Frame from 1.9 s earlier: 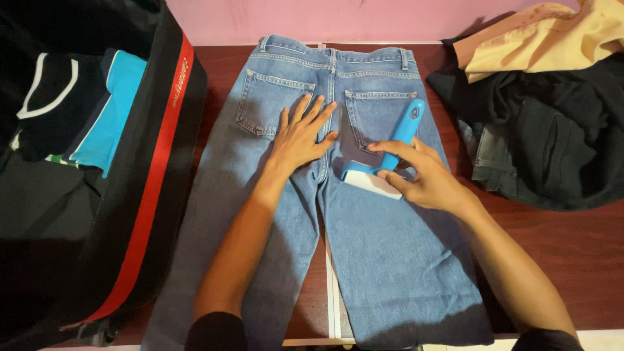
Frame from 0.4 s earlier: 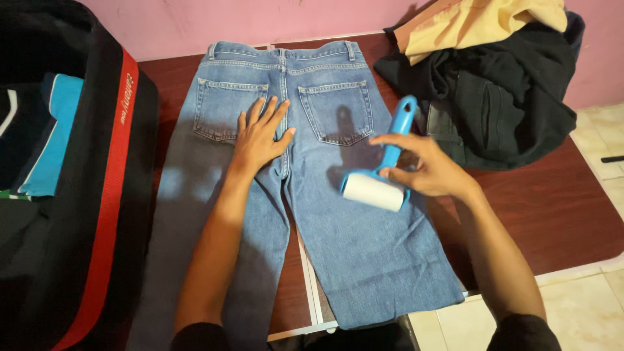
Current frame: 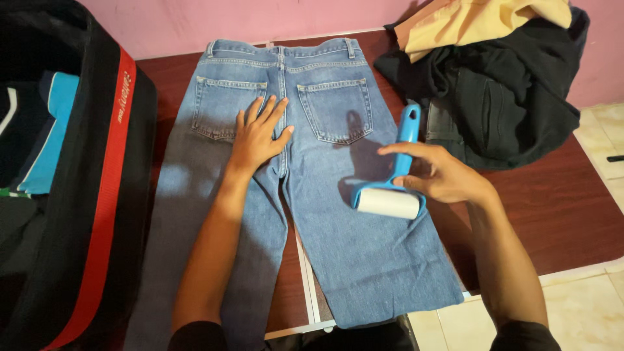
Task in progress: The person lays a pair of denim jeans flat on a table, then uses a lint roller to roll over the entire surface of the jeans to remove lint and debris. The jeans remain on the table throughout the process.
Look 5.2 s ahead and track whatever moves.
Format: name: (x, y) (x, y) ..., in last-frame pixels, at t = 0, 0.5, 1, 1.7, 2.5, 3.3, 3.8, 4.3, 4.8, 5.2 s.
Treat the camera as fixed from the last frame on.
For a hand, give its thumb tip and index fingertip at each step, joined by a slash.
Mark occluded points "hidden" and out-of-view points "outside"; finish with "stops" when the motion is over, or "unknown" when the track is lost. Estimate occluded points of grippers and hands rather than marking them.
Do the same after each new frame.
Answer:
blue lint roller: (398, 175) (399, 161) (374, 189) (380, 155) (415, 133) (394, 136) (403, 130) (367, 145) (347, 159) (419, 126)
right hand: (397, 184)/(380, 155) (396, 174)/(387, 143) (371, 201)/(355, 165) (377, 164)/(379, 133) (407, 137)/(414, 106) (387, 143)/(404, 109) (399, 138)/(413, 106) (373, 159)/(383, 123) (359, 197)/(363, 138) (417, 125)/(427, 109)

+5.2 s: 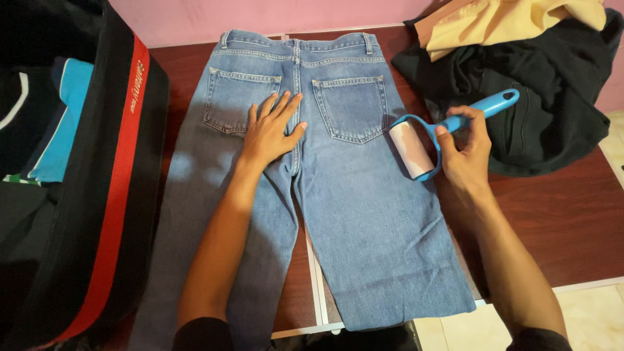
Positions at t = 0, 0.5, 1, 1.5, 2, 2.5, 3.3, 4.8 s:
blue lint roller: (441, 130) (382, 158) (371, 164) (374, 145) (401, 135) (429, 142) (423, 155) (420, 159)
blue denim jeans: (294, 173) (294, 173) (294, 173) (298, 161) (294, 154) (287, 150) (294, 154) (294, 154)
left hand: (304, 126)/(299, 94) (303, 126)/(299, 93) (304, 126)/(299, 94) (300, 112)/(294, 80) (296, 104)/(290, 75) (293, 101)/(281, 71) (333, 184)/(327, 146) (332, 184)/(328, 146)
right hand: (439, 129)/(450, 112) (389, 168)/(395, 137) (386, 172)/(389, 139) (389, 149)/(386, 117) (402, 133)/(414, 106) (427, 140)/(468, 78) (411, 160)/(436, 95) (415, 178)/(417, 149)

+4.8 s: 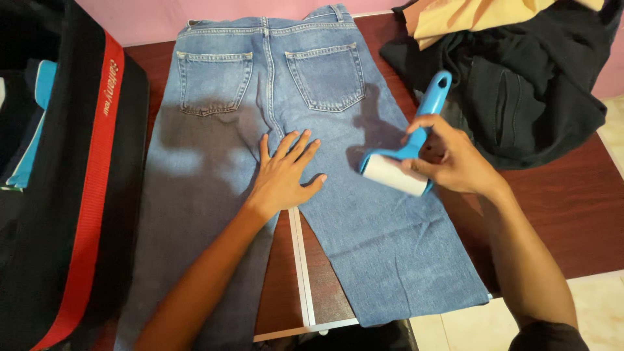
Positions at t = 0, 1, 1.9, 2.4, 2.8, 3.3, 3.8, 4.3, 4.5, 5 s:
blue lint roller: (409, 150) (360, 200) (393, 145) (381, 163) (372, 207) (400, 174) (401, 179) (456, 168) (502, 211) (512, 223)
blue denim jeans: (282, 148) (282, 148) (282, 148) (282, 148) (282, 148) (282, 148) (282, 148) (279, 156) (291, 170) (285, 162)
left hand: (322, 179)/(316, 141) (317, 175)/(318, 144) (317, 173)/(320, 145) (317, 173)/(320, 144) (316, 172)/(319, 143) (316, 173)/(320, 144) (318, 171)/(321, 141) (318, 161)/(317, 129) (356, 178)/(356, 143) (390, 160)/(399, 129)
right hand: (405, 170)/(405, 140) (363, 214)/(354, 179) (390, 156)/(394, 121) (380, 178)/(376, 143) (377, 217)/(363, 185) (410, 187)/(398, 163) (411, 190)/(404, 118) (458, 170)/(560, 112) (511, 202)/(619, 177) (545, 237)/(592, 238)

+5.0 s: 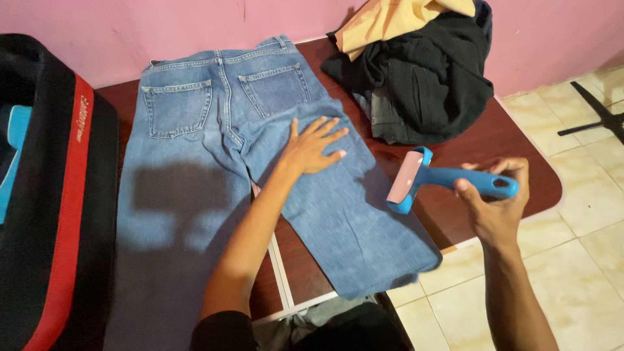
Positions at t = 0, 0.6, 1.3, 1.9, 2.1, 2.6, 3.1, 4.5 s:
blue lint roller: (435, 177) (387, 186) (336, 170) (324, 159) (331, 177) (346, 210) (364, 238) (292, 186)
blue denim jeans: (252, 173) (253, 158) (240, 157) stops
left hand: (342, 156)/(344, 130) (319, 120)/(318, 96) (278, 192)/(268, 156) (286, 197)/(272, 160) (291, 204)/(269, 165) (302, 241)/(268, 205) (296, 244)/(267, 211) (296, 244)/(267, 211)
right hand: (459, 181)/(491, 174) (402, 206)/(424, 186) (347, 203)/(348, 176) (331, 184)/(332, 156) (338, 203)/(339, 176) (352, 235)/(355, 210) (375, 279)/(377, 249) (298, 212)/(297, 182)

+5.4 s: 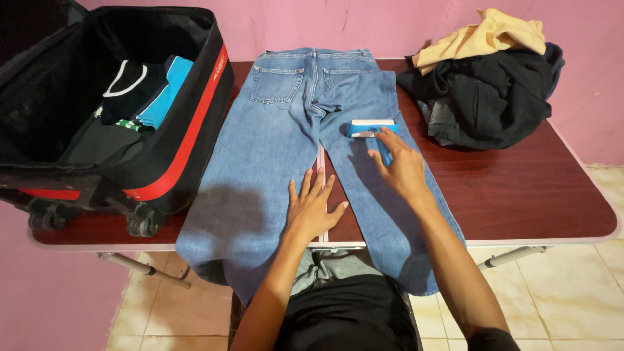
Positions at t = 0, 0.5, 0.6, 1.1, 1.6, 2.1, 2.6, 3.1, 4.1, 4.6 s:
blue lint roller: (376, 136) (395, 202) (390, 177) (393, 180) (402, 151) (421, 208) (394, 140) (433, 225) (425, 225) (422, 223)
left hand: (346, 205)/(330, 175) (345, 206)/(330, 175) (345, 206)/(330, 176) (345, 207)/(330, 177) (344, 208)/(329, 177) (345, 208)/(330, 178) (345, 208)/(330, 177) (352, 207)/(343, 170) (358, 133)/(352, 118) (364, 138)/(366, 120)
right hand: (370, 151)/(378, 134) (392, 237)/(400, 217) (385, 206)/(394, 187) (389, 216)/(398, 193) (393, 177)/(403, 159) (418, 247)/(429, 226) (389, 163)/(398, 144) (433, 267)/(442, 245) (439, 262)/(441, 244) (440, 261)/(441, 243)

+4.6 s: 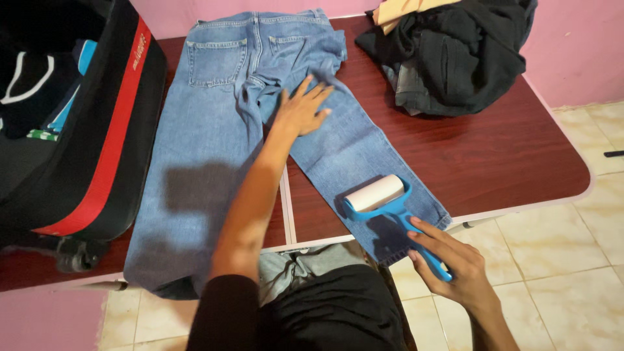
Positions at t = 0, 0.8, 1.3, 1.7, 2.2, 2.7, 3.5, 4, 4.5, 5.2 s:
blue lint roller: (393, 212) (336, 124) (375, 181) (339, 126) (404, 204) (342, 123) (347, 131) (399, 196) (338, 127) (354, 149)
left hand: (327, 112)/(327, 91) (296, 136)/(295, 109) (296, 140)/(292, 116) stops
right hand: (414, 251)/(413, 234) (352, 162)/(350, 134) (393, 216)/(392, 194) (355, 160)/(354, 134) (423, 247)/(426, 225) (356, 151)/(355, 131) (364, 161)/(361, 139) (424, 234)/(420, 207) (356, 164)/(353, 140) (374, 189)/(372, 162)

